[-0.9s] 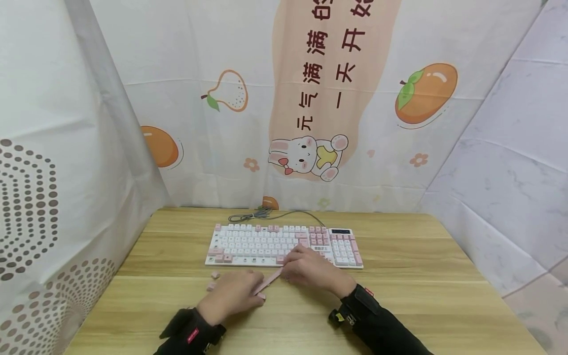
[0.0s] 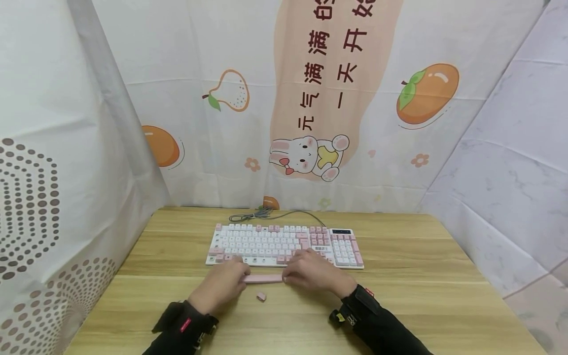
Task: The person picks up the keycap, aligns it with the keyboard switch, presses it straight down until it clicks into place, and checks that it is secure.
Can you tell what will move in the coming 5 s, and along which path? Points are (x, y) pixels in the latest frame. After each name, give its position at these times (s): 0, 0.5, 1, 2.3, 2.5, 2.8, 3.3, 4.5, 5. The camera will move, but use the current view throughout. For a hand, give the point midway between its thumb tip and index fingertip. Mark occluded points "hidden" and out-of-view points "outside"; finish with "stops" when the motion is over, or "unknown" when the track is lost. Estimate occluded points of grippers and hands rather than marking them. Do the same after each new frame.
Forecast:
long pink spacebar keycap: (263, 279) (256, 267) (256, 256) stops
left hand: (251, 285) (246, 272) (249, 260) stops
right hand: (289, 283) (288, 274) (280, 261) (275, 263) stops

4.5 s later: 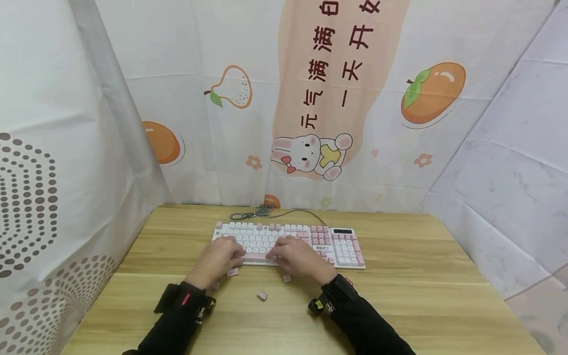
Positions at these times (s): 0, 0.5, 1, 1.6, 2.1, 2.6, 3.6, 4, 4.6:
left hand: (248, 262) (251, 261) (251, 260) (250, 262) (250, 263) (249, 262) (283, 270) (299, 278) (294, 286)
right hand: (276, 262) (276, 263) (274, 267) (273, 264) (271, 266) (272, 263) (298, 250) stops

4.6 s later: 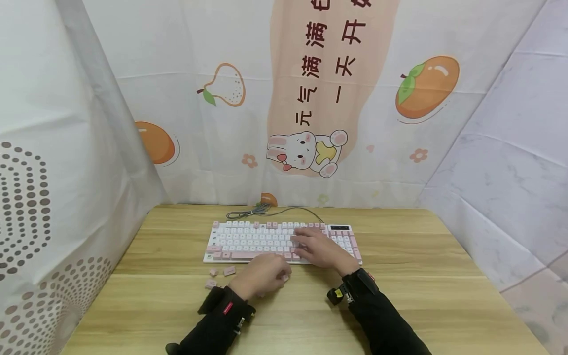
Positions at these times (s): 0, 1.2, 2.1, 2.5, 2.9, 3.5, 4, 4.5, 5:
small square pink keycap: (286, 276) (281, 276) (270, 241) (263, 229) stops
left hand: (291, 284) (288, 283) (277, 247) (269, 233) (268, 225) stops

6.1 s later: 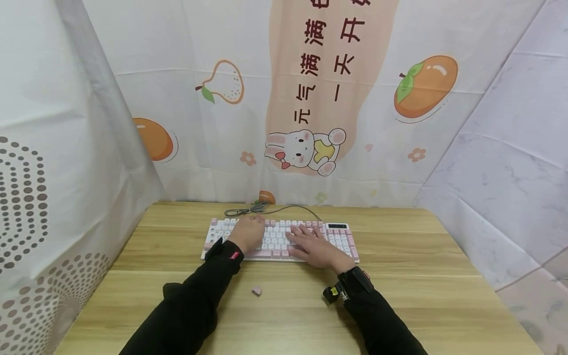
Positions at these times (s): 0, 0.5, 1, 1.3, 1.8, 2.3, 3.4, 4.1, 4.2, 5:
left hand: (266, 226) (271, 228) (272, 228) (272, 228) (272, 229) (271, 230) (269, 236) (264, 250) (263, 252) (267, 276)

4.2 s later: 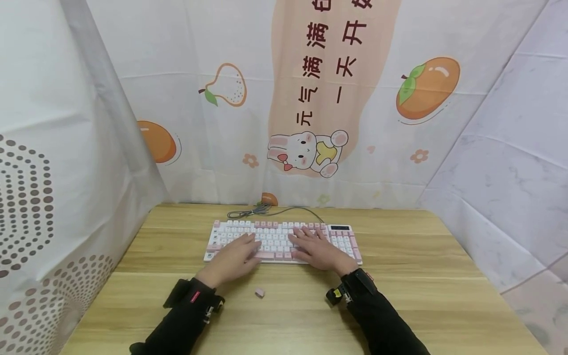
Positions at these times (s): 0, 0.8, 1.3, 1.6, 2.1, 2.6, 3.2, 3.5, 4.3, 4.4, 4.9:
small pink keycap: (260, 293) (260, 293) (261, 291) (261, 291) (260, 289) (260, 289) (261, 287) (261, 283) stops
left hand: (265, 252) (270, 276) (269, 289) (267, 291) (267, 295) (267, 295) (268, 293) (268, 290) stops

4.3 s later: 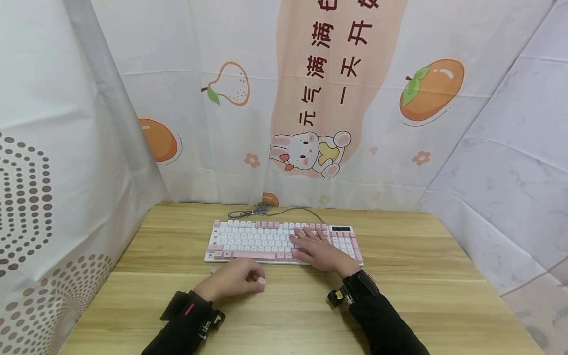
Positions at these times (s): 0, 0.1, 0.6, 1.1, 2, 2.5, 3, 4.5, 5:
small pink keycap: (261, 280) (261, 280) (261, 281) (260, 275) (227, 246) (218, 244) (209, 252) stops
left hand: (267, 288) (267, 288) (268, 289) (267, 282) (234, 251) (224, 248) (214, 255) stops

